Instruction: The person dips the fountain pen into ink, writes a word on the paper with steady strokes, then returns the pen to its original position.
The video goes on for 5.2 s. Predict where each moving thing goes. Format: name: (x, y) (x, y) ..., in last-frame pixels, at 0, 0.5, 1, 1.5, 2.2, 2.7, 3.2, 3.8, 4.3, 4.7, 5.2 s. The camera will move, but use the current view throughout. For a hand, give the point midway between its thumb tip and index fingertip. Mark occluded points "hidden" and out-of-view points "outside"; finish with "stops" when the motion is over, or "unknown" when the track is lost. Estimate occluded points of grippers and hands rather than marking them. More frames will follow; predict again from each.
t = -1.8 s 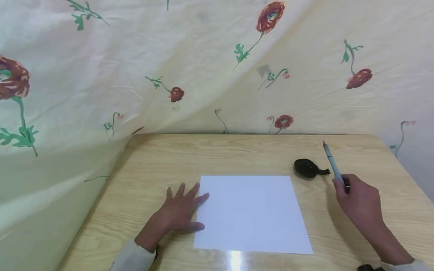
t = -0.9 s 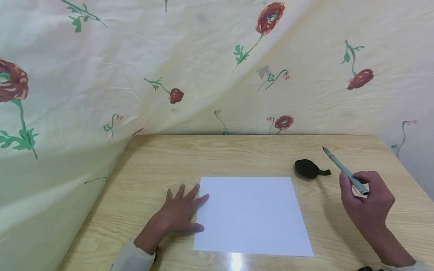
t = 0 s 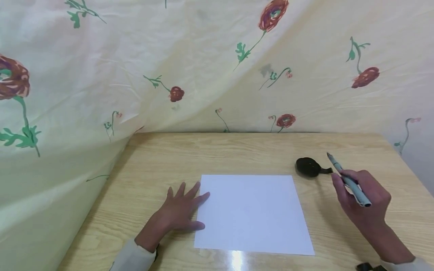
gray-blue fountain pen: (348, 179) (348, 182) (347, 184) (348, 189) (351, 192) (342, 181) (334, 177) (328, 178) (330, 178) (330, 179) (320, 180)
right hand: (346, 173) (349, 175) (350, 174) (341, 171) (342, 169) (333, 164) (321, 169) (317, 175) (318, 174) (317, 170) (308, 167)

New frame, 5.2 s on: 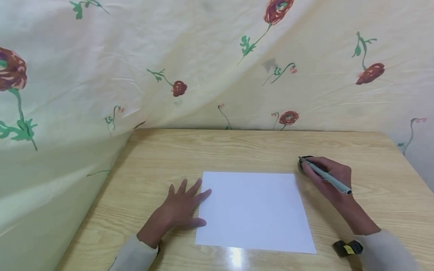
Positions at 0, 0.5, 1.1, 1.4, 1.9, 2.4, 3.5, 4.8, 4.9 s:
gray-blue fountain pen: (324, 175) (298, 175) (271, 179) (258, 181) (240, 182) (237, 183) (236, 182) (239, 180) (240, 180)
right hand: (312, 163) (287, 163) (260, 169) (247, 172) (232, 179) (228, 182) (228, 184) (231, 182) (231, 182)

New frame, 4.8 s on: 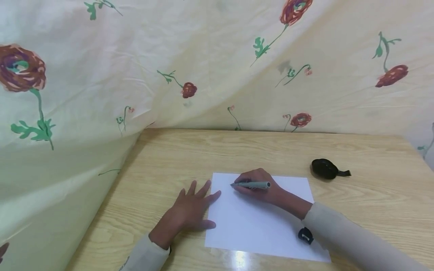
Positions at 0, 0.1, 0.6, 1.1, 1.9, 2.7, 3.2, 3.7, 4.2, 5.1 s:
gray-blue fountain pen: (250, 184) (251, 185) (253, 186) (257, 187) (270, 190) (280, 189) (295, 191) (305, 193) (313, 194) (290, 185)
right hand: (242, 187) (242, 187) (245, 188) (249, 189) (260, 191) (269, 191) (282, 191) (291, 193) (299, 193) (276, 183)

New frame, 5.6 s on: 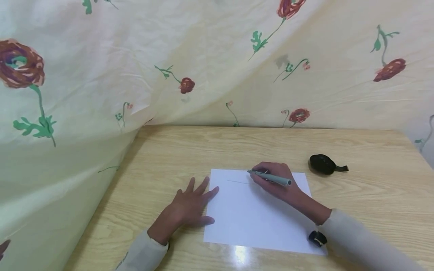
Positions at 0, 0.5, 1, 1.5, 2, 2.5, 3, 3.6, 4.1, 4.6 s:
gray-blue fountain pen: (269, 177) (268, 178) (267, 180) (267, 180) (267, 183) (267, 186) (266, 187) (264, 192) (263, 199) (261, 204)
right hand: (259, 174) (259, 177) (259, 180) (259, 181) (260, 183) (259, 186) (259, 187) (257, 192) (256, 198) (253, 203)

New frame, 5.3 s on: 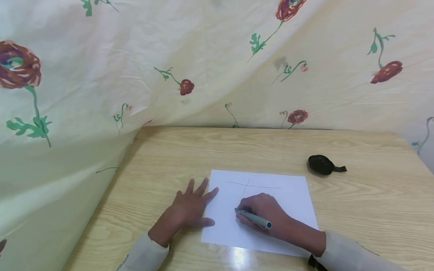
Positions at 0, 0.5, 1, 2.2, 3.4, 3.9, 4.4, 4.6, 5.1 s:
gray-blue fountain pen: (253, 217) (249, 222) (249, 221) (266, 191) (269, 196) (276, 205) (284, 216) (286, 220) (296, 228)
right hand: (244, 214) (240, 218) (240, 216) (259, 188) (261, 192) (265, 202) (271, 212) (273, 216) (281, 224)

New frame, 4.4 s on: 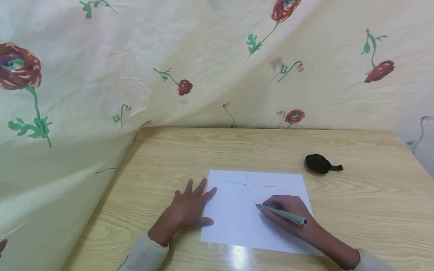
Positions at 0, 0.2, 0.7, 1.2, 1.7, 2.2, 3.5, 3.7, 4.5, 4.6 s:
gray-blue fountain pen: (281, 213) (284, 217) (293, 225) (296, 226) (299, 218) (306, 209) (359, 178) (362, 175) (358, 176) (356, 177)
right hand: (268, 210) (271, 213) (278, 221) (280, 222) (283, 210) (292, 202) (352, 167) (357, 165) (356, 170) (356, 170)

